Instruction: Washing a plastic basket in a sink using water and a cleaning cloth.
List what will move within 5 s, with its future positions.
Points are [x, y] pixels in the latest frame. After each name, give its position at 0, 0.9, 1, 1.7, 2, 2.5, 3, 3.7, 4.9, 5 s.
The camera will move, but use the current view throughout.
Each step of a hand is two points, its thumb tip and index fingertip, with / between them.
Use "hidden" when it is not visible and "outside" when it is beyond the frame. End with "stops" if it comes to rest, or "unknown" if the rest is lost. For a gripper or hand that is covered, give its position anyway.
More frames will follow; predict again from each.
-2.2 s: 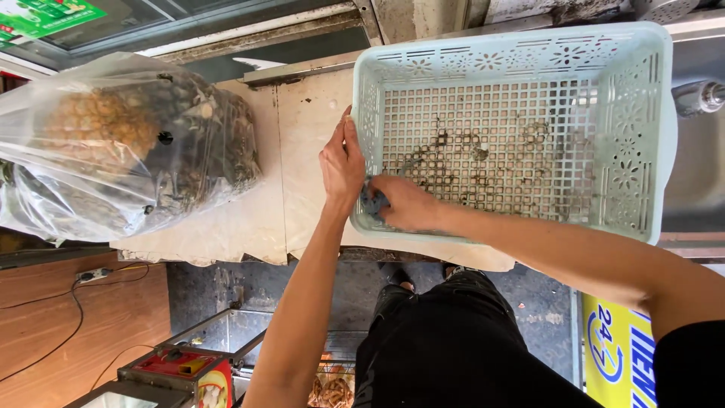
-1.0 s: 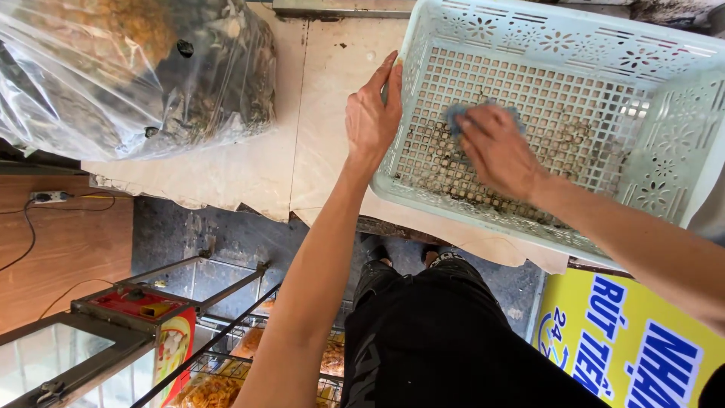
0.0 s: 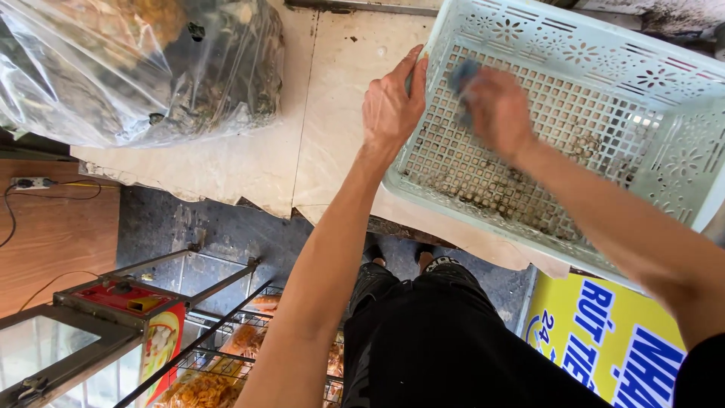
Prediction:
light blue plastic basket: [549, 142] [548, 133] [548, 134] [553, 139] [552, 144] [540, 110] [532, 104] [521, 120] [511, 126] [533, 140]
blue cleaning cloth: [464, 82] [413, 155] [412, 167] [417, 170] [437, 157] [520, 177] [415, 153] [542, 133] [404, 154] [431, 158]
left hand: [422, 63]/[420, 48] [428, 60]/[425, 44] [430, 62]/[426, 46] [427, 59]/[423, 45] [425, 59]/[419, 50] [386, 68]/[369, 33] [380, 143]/[355, 130] [392, 166]/[393, 162] [395, 176]/[392, 179] [392, 173]/[390, 179]
right hand: [459, 125]/[451, 117] [423, 177]/[415, 162] [433, 182]/[408, 173] [420, 177]/[406, 162] [424, 161]/[422, 141] [506, 190]/[496, 174] [418, 174]/[416, 158] [516, 167]/[520, 147] [405, 187]/[408, 168] [435, 182]/[435, 163]

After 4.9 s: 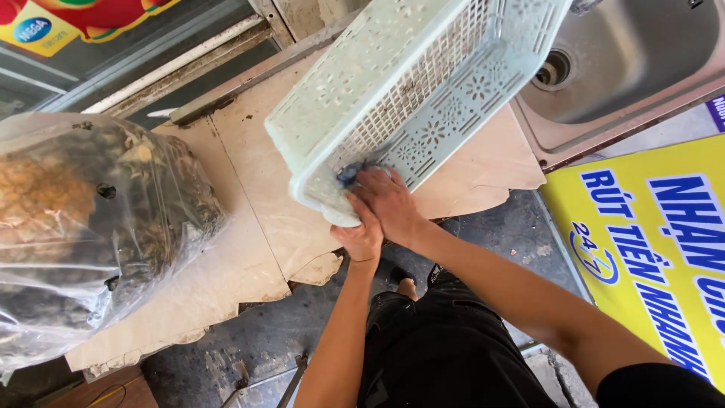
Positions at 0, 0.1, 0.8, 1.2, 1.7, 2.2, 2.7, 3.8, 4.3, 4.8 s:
light blue plastic basket: [413, 96] [437, 94] [363, 96] [381, 116] [390, 115] [382, 112] [392, 97] [394, 97] [382, 103] [408, 92]
blue cleaning cloth: [352, 175] [375, 162] [393, 129] [404, 119] [437, 74] [412, 95] [289, 134] [344, 82] [445, 89] [341, 176]
left hand: [355, 196]/[355, 200] [351, 195]/[353, 201] [315, 200]/[322, 204] [311, 201]/[316, 199] [321, 201]/[329, 202] [317, 203]/[324, 205] [316, 186]/[298, 178] [282, 148]/[259, 127] [278, 149]/[247, 126] [298, 140]/[267, 134]
right hand: [371, 199]/[363, 183] [391, 179]/[380, 164] [402, 142]/[405, 102] [435, 139]/[427, 113] [458, 101]/[444, 84] [438, 113]/[428, 92] [325, 187]/[300, 146] [379, 101]/[366, 91] [474, 102]/[483, 92] [357, 184]/[356, 180]

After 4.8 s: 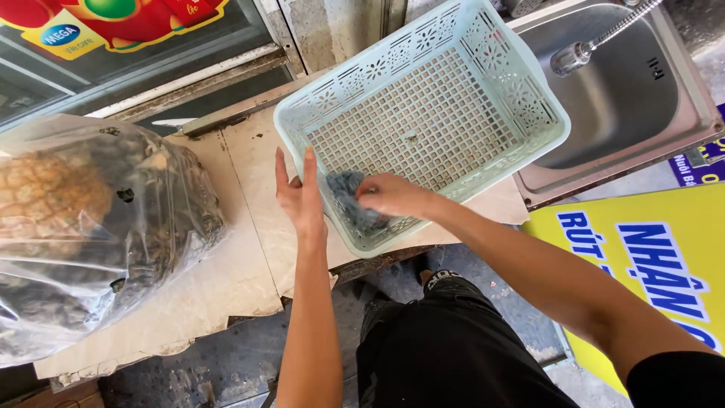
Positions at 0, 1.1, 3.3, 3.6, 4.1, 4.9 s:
light blue plastic basket: [417, 127] [527, 96] [246, 167] [195, 165] [210, 159] [212, 148]
blue cleaning cloth: [353, 197] [416, 116] hidden [599, 107] stops
left hand: [312, 160]/[281, 152] [447, 94]/[458, 68] outside [7, 283]/outside [12, 302]/outside [20, 326]/outside
right hand: [363, 206]/[360, 202] [437, 125]/[437, 97] [581, 115]/[595, 94] [333, 281]/[319, 246] [539, 108]/[540, 108] [367, 127]/[356, 100]

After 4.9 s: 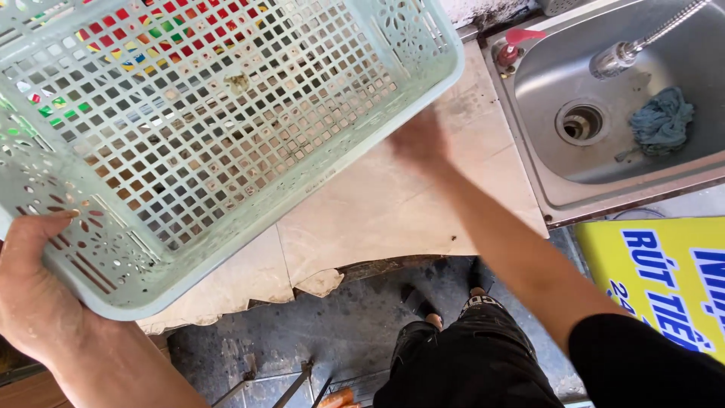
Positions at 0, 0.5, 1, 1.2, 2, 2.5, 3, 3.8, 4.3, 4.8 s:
light blue plastic basket: [221, 119] [220, 111] [415, 157] [533, 157] [721, 103] [704, 74] [714, 75] [675, 71] [697, 63] [693, 67]
flexible metal faucet sprayer: [615, 59] [615, 59] [615, 59] [615, 59] [701, 100] [645, 104] [645, 104] [645, 104] [652, 46] [672, 68]
left hand: [54, 220]/[39, 205] [87, 217]/[50, 172] [299, 207]/[275, 167] [436, 195]/[407, 158] [647, 135]/[604, 114] [634, 78]/[607, 46] [650, 68]/[620, 42] [626, 77]/[580, 59] [643, 62]/[608, 37] [637, 70]/[603, 43]
right hand: [391, 129]/[385, 102] [377, 176]/[382, 137] [593, 126]/[615, 110] [659, 109]/[664, 91] outside outside [707, 21]/[677, 23] [620, 116]/[602, 118] [671, 47]/[648, 40] [678, 73]/[659, 68]

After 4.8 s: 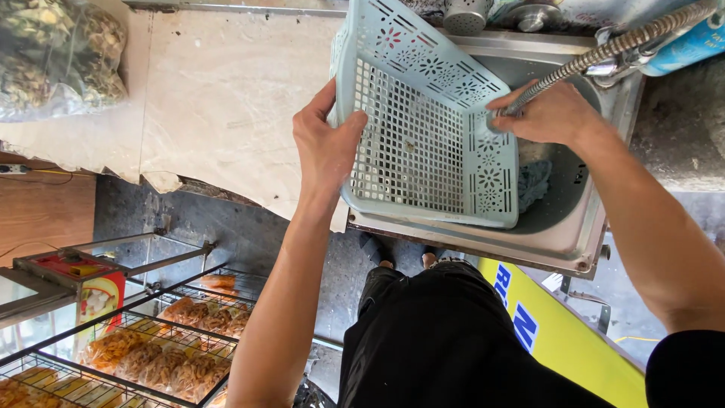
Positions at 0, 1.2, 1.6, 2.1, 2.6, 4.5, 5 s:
light blue plastic basket: [421, 130] [421, 134] [417, 132] [415, 134] [423, 133] hidden [374, 162]
flexible metal faucet sprayer: [498, 118] [482, 169] [485, 122] [483, 126] [467, 121] [500, 142] [511, 157]
left hand: [357, 115]/[349, 75] [351, 136]/[339, 87] [344, 137]/[334, 91] [342, 134]/[330, 91] [427, 90]/[409, 53] unknown
right hand: [492, 125]/[491, 113] [483, 167]/[472, 159] [479, 125]/[474, 114] [484, 129]/[479, 118] [473, 122]/[468, 112] [501, 151]/[489, 143] [511, 162]/[503, 148]

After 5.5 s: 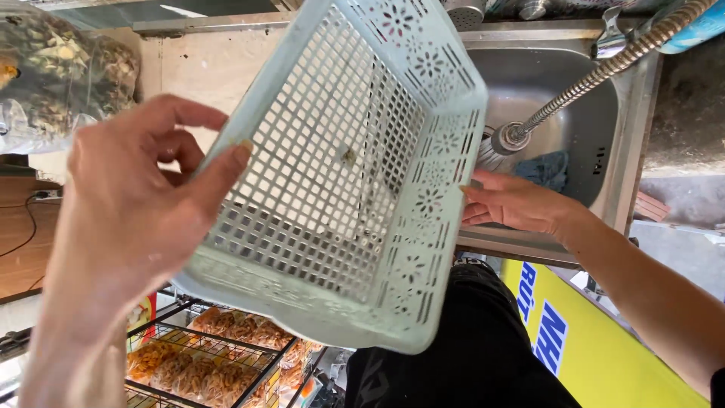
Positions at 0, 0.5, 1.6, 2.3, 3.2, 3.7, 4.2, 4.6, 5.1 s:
light blue plastic basket: [334, 176] [405, 199] [437, 214] [390, 152] [414, 137] [406, 136] [408, 138] [412, 135] [421, 129]
flexible metal faucet sprayer: [511, 137] [511, 137] [511, 159] [480, 119] [450, 116] [507, 138] [472, 180] [455, 148] [435, 98]
left hand: [235, 155]/[227, 137] [404, 170]/[393, 159] [422, 189]/[399, 192] [462, 207]/[415, 241] [331, 121]/[331, 83] [344, 128]/[326, 73] [349, 124]/[332, 71] [350, 121]/[337, 69] [354, 111]/[340, 63]
right hand: [467, 188]/[438, 176] [470, 185]/[456, 164] [513, 164]/[504, 149] [492, 117]/[490, 106] [462, 115]/[453, 105] [502, 136]/[500, 128] [481, 176]/[469, 167] [468, 144]/[459, 134] [445, 102]/[437, 92]

